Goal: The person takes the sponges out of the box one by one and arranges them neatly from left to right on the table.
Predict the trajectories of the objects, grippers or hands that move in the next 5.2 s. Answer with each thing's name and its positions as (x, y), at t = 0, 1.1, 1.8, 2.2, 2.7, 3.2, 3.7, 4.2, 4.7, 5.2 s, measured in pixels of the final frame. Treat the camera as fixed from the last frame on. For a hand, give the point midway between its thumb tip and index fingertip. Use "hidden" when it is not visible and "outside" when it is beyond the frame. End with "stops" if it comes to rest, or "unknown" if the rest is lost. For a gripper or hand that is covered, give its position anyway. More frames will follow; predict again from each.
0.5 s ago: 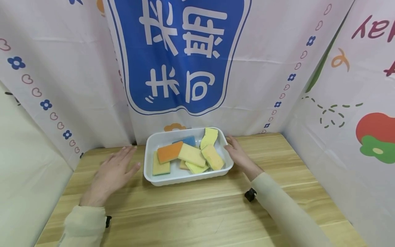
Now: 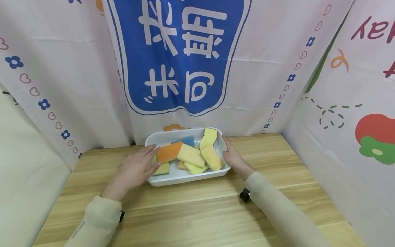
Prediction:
pale yellow rectangular sponge: (191, 155) (191, 156) (189, 158) (184, 159) (176, 160) (165, 166) (156, 182) (146, 198) (142, 201) (138, 203)
left hand: (155, 155) (183, 154) (180, 157) (174, 158) (167, 161) (157, 168) (148, 184) (138, 200) (135, 202) (130, 206)

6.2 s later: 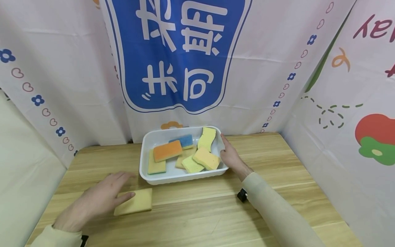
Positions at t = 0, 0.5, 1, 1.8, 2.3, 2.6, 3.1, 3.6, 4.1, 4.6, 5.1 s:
orange-topped sponge: (167, 151) (167, 151) (167, 151) (168, 151) (168, 151) (168, 151) (168, 152) (167, 154) (165, 160) (164, 167) (166, 177)
left hand: (131, 185) (137, 172) (148, 161) (161, 153) (165, 151) (165, 150) (165, 152) (163, 155) (161, 160) (160, 168) (162, 177)

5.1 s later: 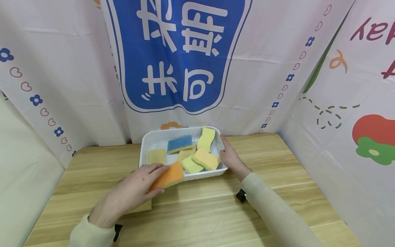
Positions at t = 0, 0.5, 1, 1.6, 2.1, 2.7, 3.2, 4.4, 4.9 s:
orange-topped sponge: (167, 177) (171, 192) (174, 196) (177, 198) (175, 196) stops
left hand: (162, 178) (167, 194) (170, 198) (173, 200) (171, 199) (172, 198) (177, 193) (179, 165) (182, 162)

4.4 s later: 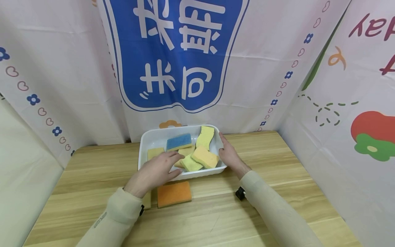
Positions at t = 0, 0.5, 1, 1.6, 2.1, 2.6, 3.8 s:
lemon-yellow rectangular sponge: (192, 163) (192, 162) (192, 162) (191, 160) (184, 161) (172, 161) (167, 154)
left hand: (177, 164) (181, 161) (183, 162) (184, 158) (177, 151) (166, 149) (163, 145)

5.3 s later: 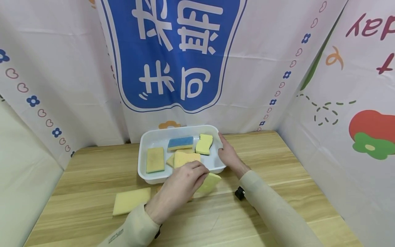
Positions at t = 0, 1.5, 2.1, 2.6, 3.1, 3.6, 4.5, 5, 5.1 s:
left hand: (203, 175) (194, 182) (192, 180) (184, 167) (173, 160) (171, 178) (169, 180) stops
right hand: (215, 140) (215, 139) (215, 139) (215, 140) (215, 140) (215, 140) (200, 141) (195, 147) (195, 147)

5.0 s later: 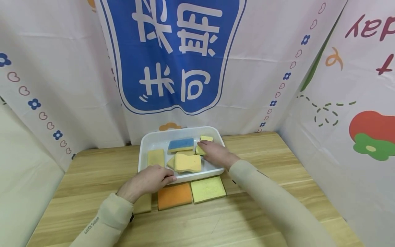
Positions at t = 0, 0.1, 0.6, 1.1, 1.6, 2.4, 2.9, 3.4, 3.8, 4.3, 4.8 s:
wavy yellow sponge with dark green backing: (204, 145) (204, 145) (205, 145) (206, 140) (208, 139) (224, 138) (238, 146) (239, 156) (238, 164) (239, 170) (240, 172)
right hand: (196, 148) (195, 148) (197, 151) (201, 145) (203, 139) (224, 137) (237, 145) (235, 154) (236, 164) (239, 176) (237, 179)

